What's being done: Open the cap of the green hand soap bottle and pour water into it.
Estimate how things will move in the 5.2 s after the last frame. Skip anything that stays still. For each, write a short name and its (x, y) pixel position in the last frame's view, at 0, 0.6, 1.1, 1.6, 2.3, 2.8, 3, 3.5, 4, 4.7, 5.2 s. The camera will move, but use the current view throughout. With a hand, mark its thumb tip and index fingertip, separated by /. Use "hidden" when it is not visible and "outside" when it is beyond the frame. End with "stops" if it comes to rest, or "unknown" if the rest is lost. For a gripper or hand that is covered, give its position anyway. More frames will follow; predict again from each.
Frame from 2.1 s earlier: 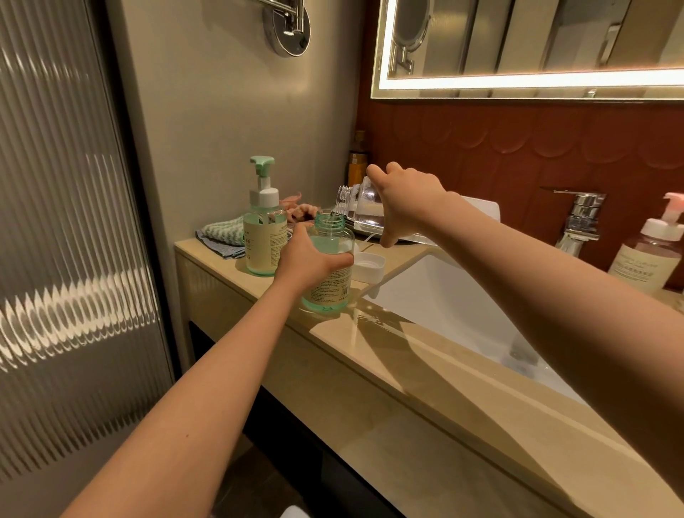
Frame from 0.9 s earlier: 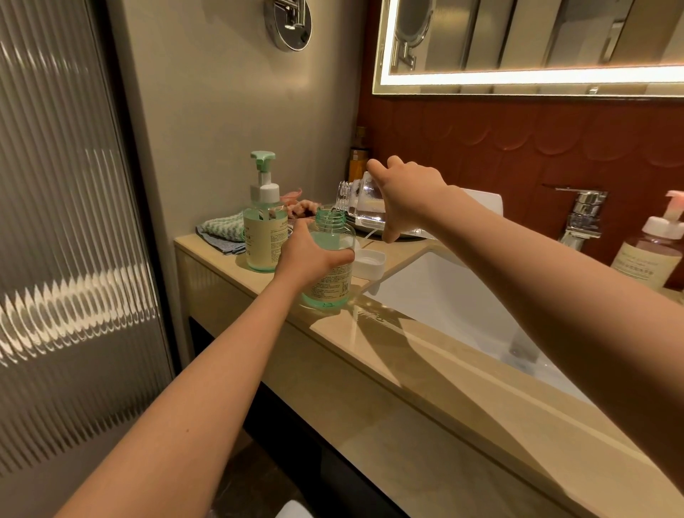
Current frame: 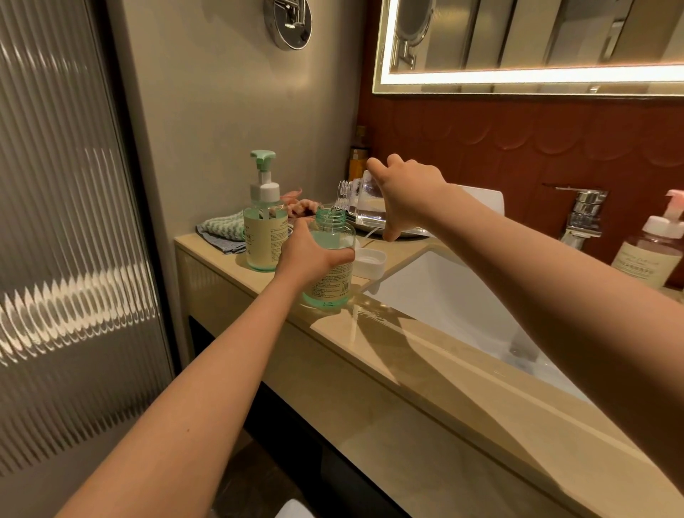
clear water bottle: (419, 208) (419, 207) (419, 209) (418, 215) (398, 232) (377, 220) (381, 218) (417, 209) (403, 208) (395, 206) (392, 200)
right hand: (383, 239)/(368, 167) (383, 239)/(369, 169) (383, 239)/(371, 169) (379, 244)/(373, 172) (357, 224)/(385, 191) (345, 201)/(382, 183) (356, 196)/(390, 183) (391, 197)/(426, 180) (384, 194)/(416, 185) (381, 203)/(385, 190) (331, 249)/(332, 233)

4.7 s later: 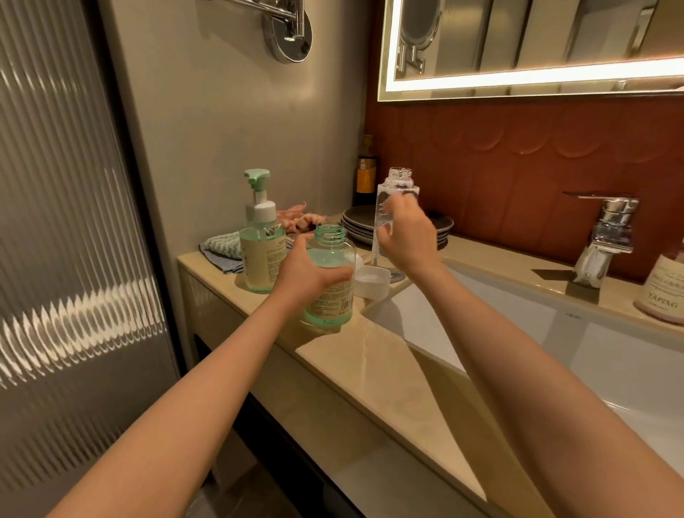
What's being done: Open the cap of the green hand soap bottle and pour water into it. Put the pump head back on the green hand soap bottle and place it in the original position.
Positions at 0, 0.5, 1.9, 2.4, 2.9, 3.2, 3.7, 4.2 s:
green and white pump head: hidden hidden (330, 118) (326, 201) (317, 202) (318, 218) stops
right hand: (382, 220)/(386, 205) (332, 268)/(334, 250) (316, 116)/(327, 103) (316, 198)/(328, 190) (307, 195)/(318, 186) (302, 218)/(317, 212) (306, 225)/(339, 205) (304, 224)/(321, 212)

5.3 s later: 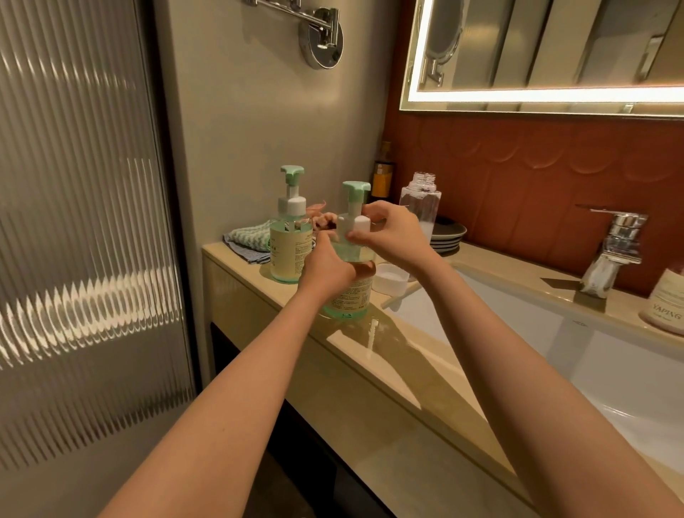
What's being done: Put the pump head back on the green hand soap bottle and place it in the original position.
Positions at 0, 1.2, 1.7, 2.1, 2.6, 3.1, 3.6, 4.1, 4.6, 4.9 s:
green hand soap bottle: (351, 283) (351, 283) (351, 284) (352, 285) (354, 284) (395, 282) (495, 277) (505, 256) (506, 251) (508, 249)
green and white pump head: (354, 215) (355, 215) (356, 216) (357, 216) (357, 215) (400, 208) (514, 209) (520, 204) stops
left hand: (370, 262)/(340, 236) (373, 262)/(340, 235) (373, 262)/(343, 236) (375, 264)/(342, 234) (369, 264)/(341, 234) (419, 259)/(391, 231) (544, 267)/(480, 233) (520, 250)/(490, 231) (514, 243)/(492, 227) (519, 242)/(494, 227)
right hand: (343, 235)/(353, 215) (332, 222)/(356, 219) (334, 232)/(364, 218) (337, 233)/(352, 242) (329, 227)/(341, 234) (377, 218)/(392, 235) (486, 220)/(501, 224) (496, 211)/(508, 216) (495, 212)/(510, 215) (502, 211)/(538, 204)

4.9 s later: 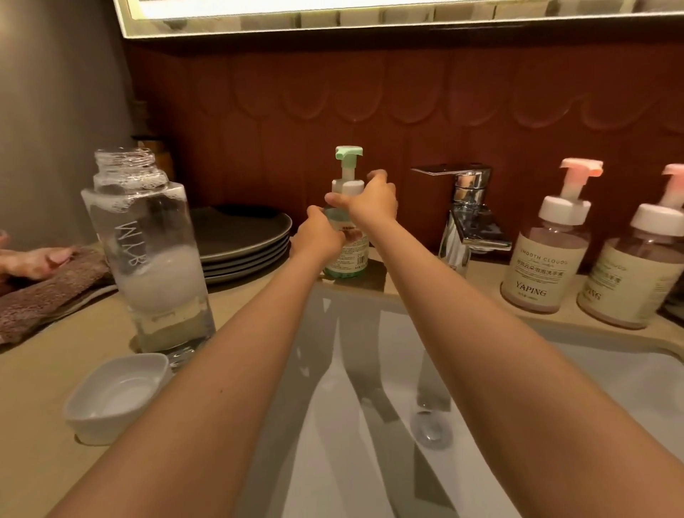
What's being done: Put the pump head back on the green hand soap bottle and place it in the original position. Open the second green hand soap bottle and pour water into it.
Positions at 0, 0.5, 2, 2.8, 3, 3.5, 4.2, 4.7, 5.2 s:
left hand: (358, 232)/(324, 214) (319, 229)/(302, 196) outside outside outside outside outside outside outside
right hand: (326, 192)/(369, 173) (312, 198)/(334, 180) outside unknown

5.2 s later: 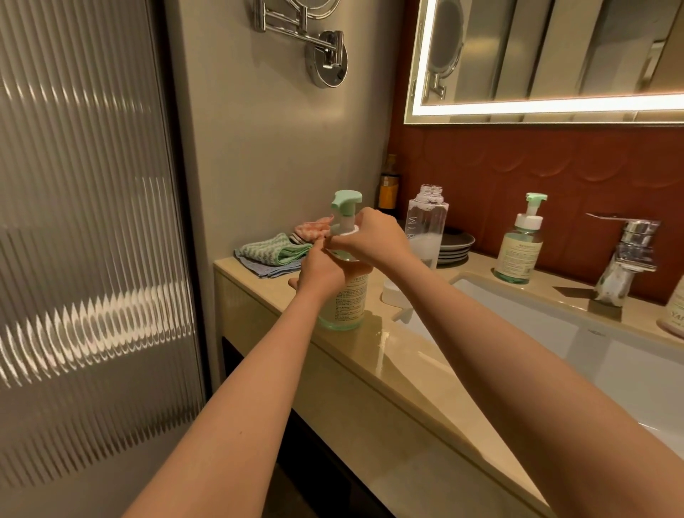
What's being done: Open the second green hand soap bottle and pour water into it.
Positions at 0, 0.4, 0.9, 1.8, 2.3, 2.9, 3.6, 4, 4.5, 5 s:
clear water bottle: (424, 232) (424, 232) (424, 232) (424, 232) (424, 232) (422, 237) (406, 228) (414, 232) (415, 227) (416, 223)
green and white pump head: (346, 220) (375, 169) (397, 192) (373, 296) (377, 304) stops
left hand: (366, 266)/(331, 238) (380, 257)/(352, 251) (380, 260)/(340, 246) (375, 259)/(332, 246) (376, 260)/(335, 248) (373, 262)/(337, 247) (375, 260)/(335, 248) stops
right hand: (313, 239)/(343, 235) (349, 175)/(367, 175) (379, 207)/(400, 189) (369, 310)/(358, 270) (402, 279)/(377, 238) (403, 236)/(445, 232) (388, 238)/(398, 201) (398, 246)/(393, 205) (397, 240)/(388, 197) (392, 235)/(385, 192)

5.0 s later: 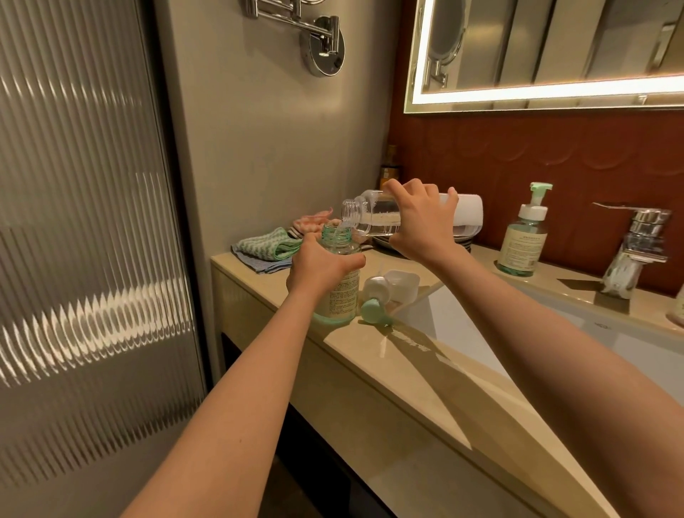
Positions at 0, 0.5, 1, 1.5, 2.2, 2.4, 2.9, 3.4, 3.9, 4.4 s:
right hand: (390, 228)/(383, 184) (390, 227)/(383, 182) (397, 225)/(384, 179) (398, 221)/(383, 177) (400, 219)/(384, 175) stops

